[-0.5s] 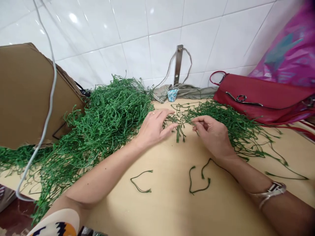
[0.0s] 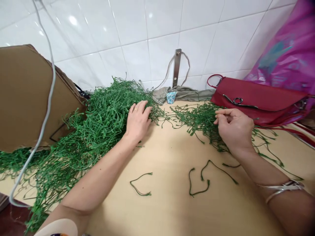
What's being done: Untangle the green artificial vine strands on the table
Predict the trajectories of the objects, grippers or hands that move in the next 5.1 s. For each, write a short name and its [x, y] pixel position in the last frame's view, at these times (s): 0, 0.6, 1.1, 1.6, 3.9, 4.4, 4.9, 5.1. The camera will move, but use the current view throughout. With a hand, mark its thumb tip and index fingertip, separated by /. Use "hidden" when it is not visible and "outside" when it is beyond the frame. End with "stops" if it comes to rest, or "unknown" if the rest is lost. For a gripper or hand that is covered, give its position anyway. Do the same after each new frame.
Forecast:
small tangle of green vine strands: [157, 115] [164, 117] [176, 126] [173, 125] [176, 126] [166, 119] [171, 118] [162, 98]
medium pile of green vine strands: [209, 121] [214, 122] [207, 122] [215, 125] stops
single green vine strand: [193, 193] [193, 193] [193, 193] [196, 183] hidden hidden hidden hidden
left hand: [147, 118]/[152, 109] [153, 116]/[162, 106] [173, 130]/[175, 125] [172, 130]/[175, 126] [173, 135]/[176, 130] [158, 116]/[163, 119] [150, 108]/[159, 116] [134, 101]/[146, 101]
right hand: [219, 116]/[216, 113] [237, 115]/[232, 113] [214, 124]/[206, 114] [139, 213]/[129, 198] unknown

